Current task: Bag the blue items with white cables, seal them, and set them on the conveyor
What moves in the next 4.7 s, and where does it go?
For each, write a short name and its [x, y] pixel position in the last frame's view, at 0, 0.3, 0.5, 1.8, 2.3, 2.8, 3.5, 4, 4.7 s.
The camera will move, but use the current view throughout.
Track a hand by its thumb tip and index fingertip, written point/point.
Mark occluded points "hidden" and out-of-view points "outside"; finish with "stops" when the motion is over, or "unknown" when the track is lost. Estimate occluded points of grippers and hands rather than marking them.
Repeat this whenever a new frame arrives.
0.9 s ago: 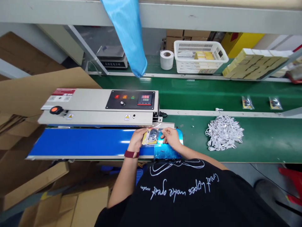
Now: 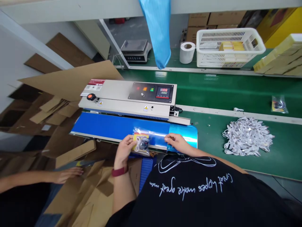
clear bag with blue item and yellow card: [142, 143] [165, 138] [174, 139] [160, 127] [138, 119] [138, 119] hidden hidden hidden
clear bag with blue item and yellow card: [279, 105] [279, 105] [279, 105] [279, 105] [279, 105] [279, 105] [279, 105] [241, 106] [219, 127]
coiled white cable: [138, 144] [161, 140] [166, 140] [155, 129] hidden hidden hidden hidden hidden
coiled white cable: [238, 110] [238, 110] [238, 110] [238, 110] [238, 110] [238, 110] [239, 115] [277, 106] [229, 120]
left hand: [139, 140]/[136, 139] [162, 139]/[160, 136] [164, 131]/[167, 133] [156, 128]/[156, 128] [126, 127]/[125, 129] unknown
right hand: [165, 139]/[165, 140] [173, 131]/[173, 132] [179, 133]/[179, 136] [193, 129]/[189, 130] [195, 131]/[192, 132] [228, 127]/[225, 125] [253, 110]/[250, 108] outside [279, 121]/[274, 112]

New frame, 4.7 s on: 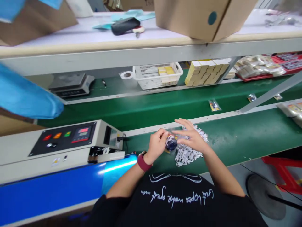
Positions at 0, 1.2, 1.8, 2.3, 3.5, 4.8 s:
clear bag with blue item and yellow card: [171, 143] [112, 186] [104, 190] [103, 186] [104, 188] [88, 196]
coiled white cable: [170, 137] [105, 190] [100, 191] hidden hidden [97, 190]
left hand: [168, 132]/[170, 136] [104, 173]/[109, 179] [100, 178]/[104, 180] [110, 181]/[113, 170] [118, 179]/[121, 170] [102, 172]/[105, 176]
right hand: [176, 142]/[172, 134] [129, 166]/[133, 170] [120, 166]/[124, 169] [118, 172]/[123, 172] [126, 171]/[128, 172] [117, 169]/[120, 175]

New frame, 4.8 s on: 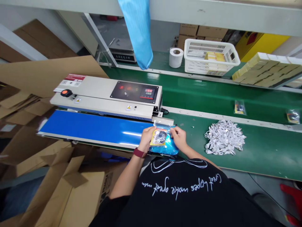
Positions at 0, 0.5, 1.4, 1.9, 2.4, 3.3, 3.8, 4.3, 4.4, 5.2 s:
clear bag with blue item and yellow card: [159, 137] [148, 130] [129, 115] hidden hidden hidden hidden hidden hidden hidden
clear bag with blue item and yellow card: [240, 108] [240, 108] [240, 108] [240, 108] [238, 98] [223, 126] [211, 133] [205, 134] [201, 134] [182, 132]
coiled white cable: [156, 137] [148, 132] hidden hidden hidden hidden hidden hidden hidden hidden
coiled white cable: hidden hidden hidden hidden [208, 136] [238, 116] [212, 125] [199, 131] [196, 131] hidden
left hand: [157, 126]/[157, 130] [147, 121]/[148, 123] [175, 131]/[175, 131] [228, 107]/[226, 107] [234, 99]/[233, 100] [223, 122]/[219, 120] [213, 127]/[211, 125] [203, 125]/[204, 125] [202, 125]/[203, 125] [176, 128]/[180, 128]
right hand: [171, 128]/[171, 134] [159, 124]/[161, 131] [205, 137]/[204, 137] [205, 136]/[203, 134] [211, 136]/[210, 138] [242, 116]/[236, 112] [221, 122]/[215, 120] [218, 127]/[207, 125] [216, 136]/[204, 127] [188, 131]/[191, 132]

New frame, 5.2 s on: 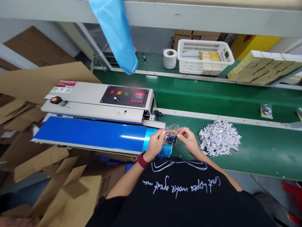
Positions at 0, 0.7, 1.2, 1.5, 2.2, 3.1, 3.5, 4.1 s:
clear bag with blue item and yellow card: [170, 136] [169, 140] [170, 142] [166, 142] [161, 146] [152, 139] [153, 143] [154, 140]
coiled white cable: hidden hidden hidden hidden [156, 147] [152, 145] [150, 144] [151, 141]
left hand: [165, 132]/[169, 133] [169, 134]/[168, 138] [170, 136]/[170, 137] [163, 136]/[163, 135] unknown
right hand: [177, 135]/[180, 136] [175, 134]/[178, 138] [177, 134]/[180, 137] [175, 134]/[177, 137] [172, 136]/[171, 140] [163, 131]/[162, 134] [161, 133]/[160, 135] [163, 131]/[162, 134]

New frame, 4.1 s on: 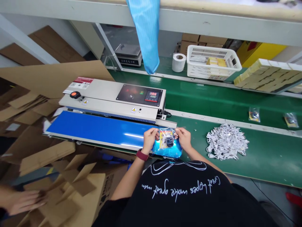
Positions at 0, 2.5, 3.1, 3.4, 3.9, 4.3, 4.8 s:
clear bag with blue item and yellow card: [167, 138] [71, 119] hidden hidden hidden hidden hidden
left hand: [159, 129]/[160, 132] [103, 135]/[105, 139] [153, 129]/[154, 132] [221, 138]/[217, 141] [235, 112]/[233, 113] unknown
right hand: [176, 129]/[174, 133] [181, 130]/[179, 132] [217, 136]/[215, 136] [250, 155]/[246, 155] [245, 153]/[244, 148] [247, 149]/[244, 149] [247, 153]/[246, 151]

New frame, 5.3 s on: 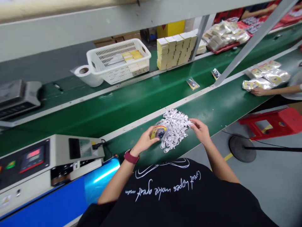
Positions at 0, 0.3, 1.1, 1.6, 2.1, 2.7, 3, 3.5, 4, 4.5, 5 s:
clear bag with blue item and yellow card: [159, 132] [153, 142] [128, 155] [113, 170] [98, 194] [93, 197] [88, 195] [82, 197] [85, 203] [80, 204] [75, 211]
coiled white cable: [188, 123] [152, 139] [117, 162] [99, 184] [82, 205] [80, 207] hidden hidden hidden hidden hidden
left hand: [160, 139]/[159, 126] [154, 150]/[156, 136] [130, 163]/[130, 148] [101, 176]/[110, 168] [77, 197]/[84, 193] [75, 203]/[86, 199] [76, 206]/[84, 201] [70, 209]/[77, 203] [71, 205]/[77, 194] [50, 213]/[64, 210] [49, 222]/[59, 219]
right hand: [190, 125]/[189, 122] [155, 139]/[156, 137] [128, 166]/[123, 152] [115, 169]/[119, 168] [95, 180]/[102, 181] [90, 182]/[98, 181] [85, 183]/[95, 182] [86, 186]/[93, 186] [79, 196]/[87, 193] [79, 191]/[86, 192] [74, 201]/[75, 206]

